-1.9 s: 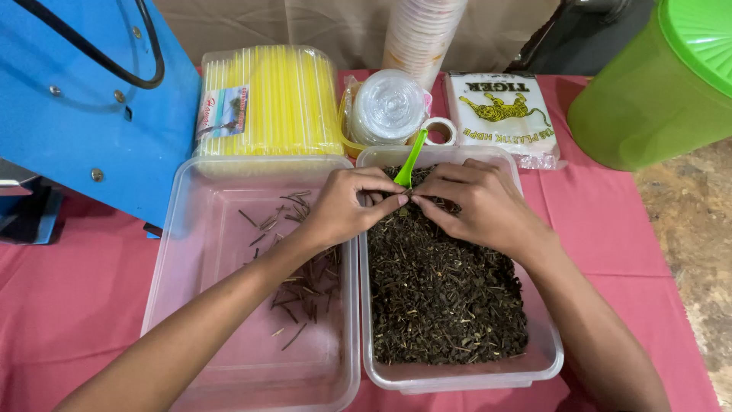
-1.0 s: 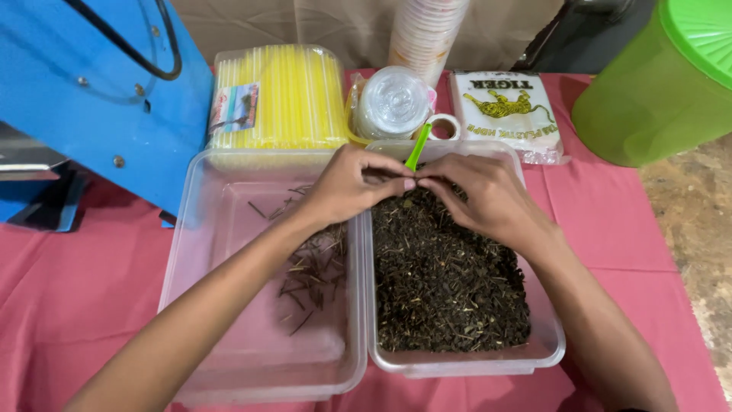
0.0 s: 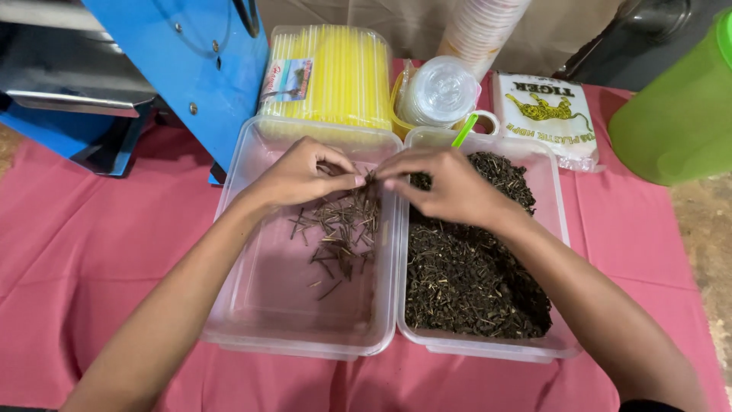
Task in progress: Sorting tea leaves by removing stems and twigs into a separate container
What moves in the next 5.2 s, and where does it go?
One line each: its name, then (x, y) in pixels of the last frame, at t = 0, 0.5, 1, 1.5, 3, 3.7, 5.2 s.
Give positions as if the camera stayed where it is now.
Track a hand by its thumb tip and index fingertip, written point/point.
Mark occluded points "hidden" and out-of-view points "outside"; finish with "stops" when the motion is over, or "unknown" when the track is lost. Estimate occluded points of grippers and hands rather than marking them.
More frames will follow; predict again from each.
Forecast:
green plastic scoop: (463, 133) (453, 143) (476, 147) (537, 151) (530, 159) (537, 172) (533, 164)
left hand: (358, 183)/(363, 182) (401, 195)/(402, 186) (441, 183)/(443, 183) (471, 195)/(489, 174) (475, 197)/(491, 169) (437, 234)/(466, 224) (483, 229)/(494, 174)
right hand: (390, 183)/(373, 178) (438, 153)/(456, 157) (463, 162)/(465, 167) (535, 143)/(545, 142) (536, 159)/(535, 152) (529, 163)/(555, 180) (510, 182)/(498, 185)

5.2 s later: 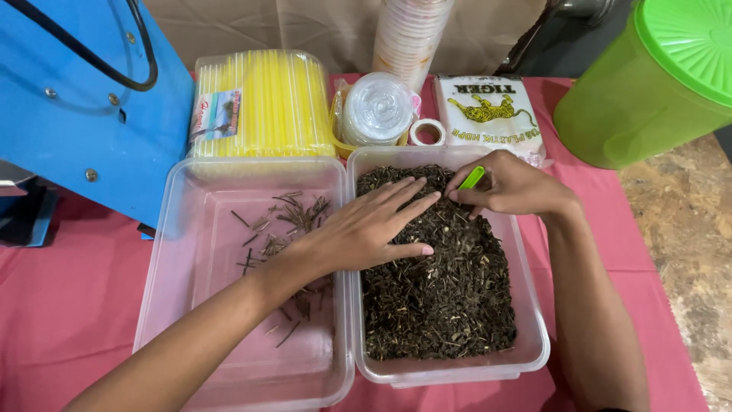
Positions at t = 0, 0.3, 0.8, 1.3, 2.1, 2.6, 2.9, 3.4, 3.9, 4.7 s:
green plastic scoop: (470, 182) (487, 172) (445, 184) (407, 172) (419, 192) (484, 164) (479, 172) (448, 157) stops
left hand: (430, 255)/(437, 192) (433, 229)/(431, 179) (399, 172)/(412, 144) (402, 186)/(414, 144) (392, 167)/(423, 156) (393, 223)/(422, 214) (385, 228)/(418, 224) (385, 222)/(395, 218) (388, 210)/(407, 205) (400, 190)/(415, 174)
right hand: (455, 198)/(444, 201) (472, 185)/(459, 181) (457, 186)/(449, 171) (436, 178)/(424, 165) (454, 196)/(424, 184) (495, 175)/(491, 159) (481, 160)/(487, 163) (438, 202)/(432, 193) (400, 259)/(387, 251) (426, 202)/(444, 188)

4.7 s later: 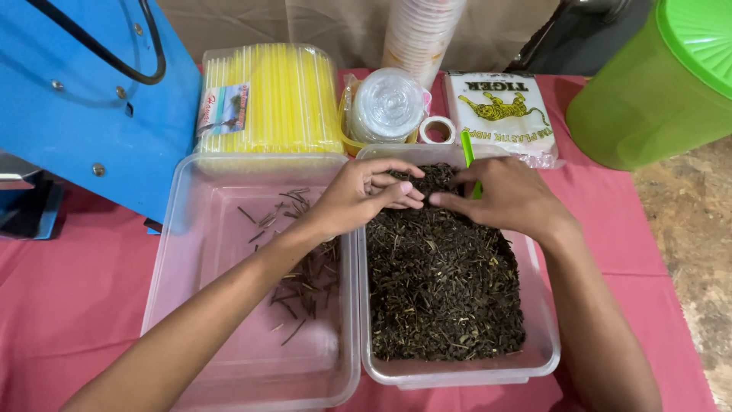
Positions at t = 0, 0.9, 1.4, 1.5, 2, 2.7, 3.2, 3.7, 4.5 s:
small bunch of tea stems: hidden (444, 195) (423, 195) (422, 195) (427, 193) (423, 197) (419, 197) (418, 194) (417, 187)
left hand: (410, 191)/(425, 174) (412, 193)/(420, 184) (415, 204)/(424, 194) (416, 205)/(424, 195) (411, 202)/(418, 192) stops
right hand: (436, 203)/(453, 189) (459, 200)/(450, 191) (447, 199)/(426, 186) (447, 202)/(426, 181) (442, 197)/(431, 190) (437, 201)/(427, 197) (424, 203)/(421, 195) (422, 201)/(427, 197) (426, 190)/(420, 188)

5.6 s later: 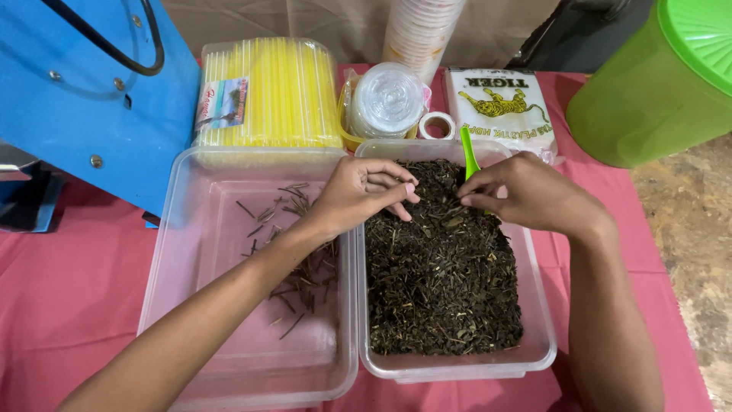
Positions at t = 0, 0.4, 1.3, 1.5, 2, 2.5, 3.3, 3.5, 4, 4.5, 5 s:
right hand: (464, 205)/(457, 202) (474, 217)/(461, 200) (451, 200)/(441, 189) (436, 203)/(431, 194) (420, 200)/(418, 190) (419, 201)/(412, 186) (418, 194)/(402, 187) (420, 193)/(403, 189) (416, 197)/(405, 190) (418, 191)/(416, 174) (421, 194)/(417, 186)

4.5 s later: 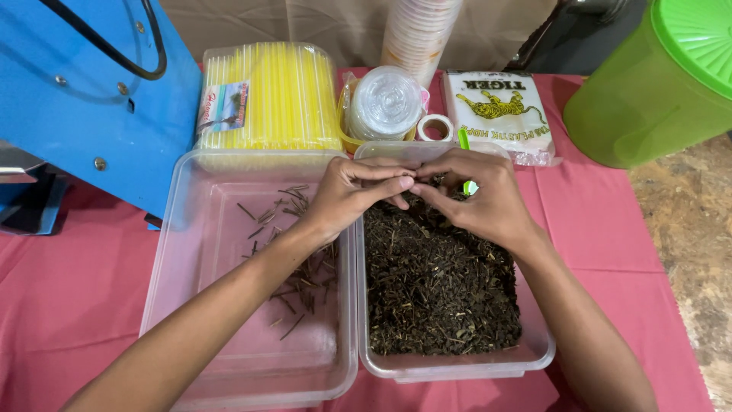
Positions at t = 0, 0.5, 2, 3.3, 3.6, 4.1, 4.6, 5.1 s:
green plastic scoop: (465, 149) (465, 149) hidden (473, 179) (472, 178) (477, 168) (466, 178) (449, 217)
small bunch of tea stems: (414, 180) (416, 183) (400, 199) hidden hidden hidden hidden hidden
left hand: (404, 185)/(407, 171) (411, 186)/(414, 171) (396, 200)/(403, 188) (396, 236)/(399, 235) (419, 205)/(418, 200) (411, 208)/(412, 210) (402, 193)/(407, 192) (403, 185)/(410, 182)
right hand: (415, 190)/(413, 173) (418, 193)/(414, 185) (394, 211)/(393, 207) (464, 169)/(488, 168) (469, 179)/(486, 166) (481, 159)/(489, 162) (456, 195)/(446, 187) (462, 239)/(435, 218)

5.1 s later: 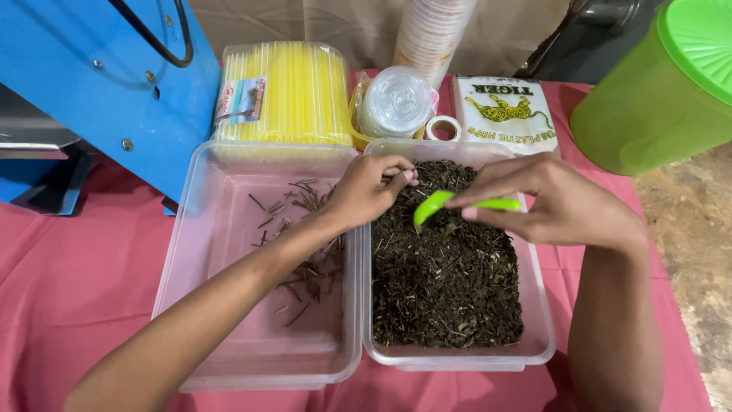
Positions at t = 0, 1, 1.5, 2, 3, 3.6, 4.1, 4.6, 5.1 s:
green plastic scoop: (455, 204) (452, 234) (496, 181) (422, 265) (513, 161) (492, 164) (491, 178) (482, 183) (491, 164)
left hand: (411, 179)/(418, 177) (412, 178)/(414, 181) (415, 191)/(419, 189) (399, 172)/(422, 167) (417, 193)/(425, 177) (415, 202)/(421, 194) (429, 218)/(430, 191) (424, 181)/(427, 180) (420, 183)/(427, 176)
right hand: (467, 226)/(442, 206) (472, 237)/(454, 231) (508, 185)/(493, 175) (440, 267)/(416, 263) (522, 163)/(530, 159) (488, 158)/(491, 158) (484, 168)/(503, 181) (477, 160)/(495, 172) (493, 156)/(496, 154)

